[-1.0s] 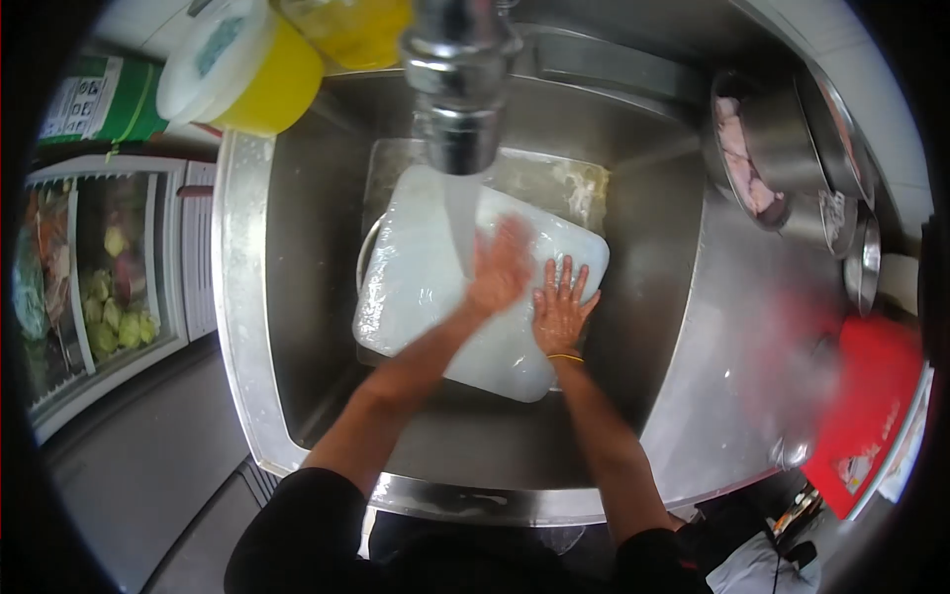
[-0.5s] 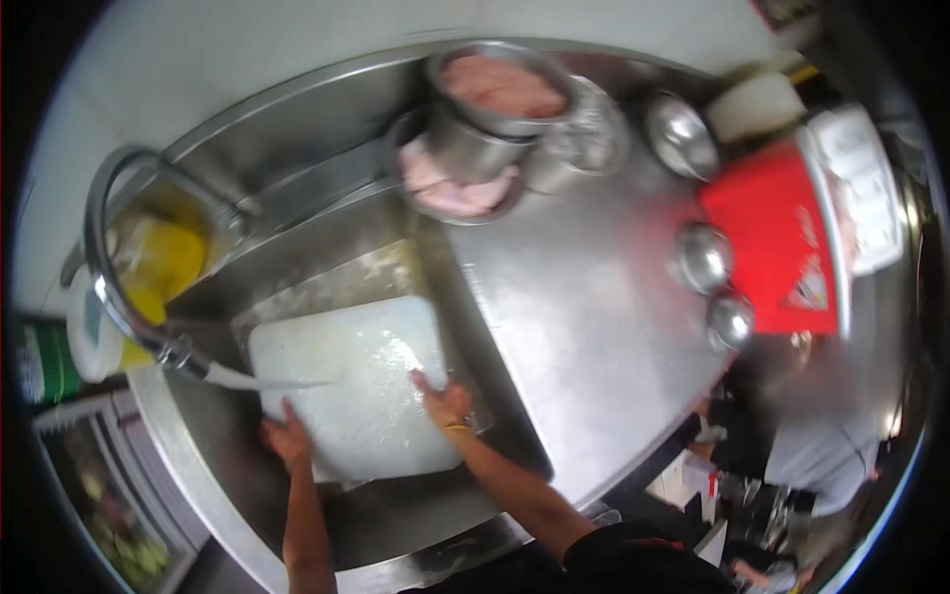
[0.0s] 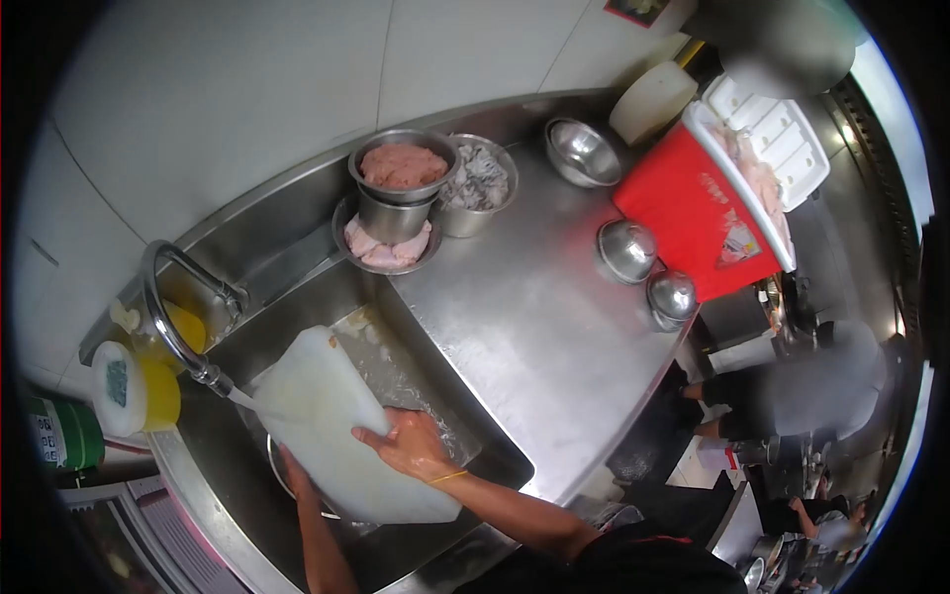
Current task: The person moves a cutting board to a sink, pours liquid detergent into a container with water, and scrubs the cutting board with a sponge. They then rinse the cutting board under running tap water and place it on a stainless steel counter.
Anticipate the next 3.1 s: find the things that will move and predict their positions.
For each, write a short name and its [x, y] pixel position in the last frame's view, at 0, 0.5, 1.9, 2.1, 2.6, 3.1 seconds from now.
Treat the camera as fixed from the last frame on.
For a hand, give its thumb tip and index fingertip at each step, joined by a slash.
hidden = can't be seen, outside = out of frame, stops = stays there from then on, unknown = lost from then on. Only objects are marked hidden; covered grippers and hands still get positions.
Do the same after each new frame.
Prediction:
white plastic cutting board: [344, 431] [412, 452] [639, 93] [638, 93] [661, 104] hidden
large empty nested steel bowls: [582, 153] [582, 153] [585, 206] [598, 200] [589, 208] [589, 208]
left hand: [281, 443]/[292, 439] [322, 508]/[300, 470] [608, 98]/[584, 97] [610, 95]/[585, 92] [627, 227]/[620, 234] [516, 422]/[509, 415]
right hand: [357, 430]/[373, 419] [530, 433]/[538, 389] [600, 249]/[598, 238] [610, 250]/[614, 239] [632, 329]/[636, 331] [621, 476]/[622, 485]

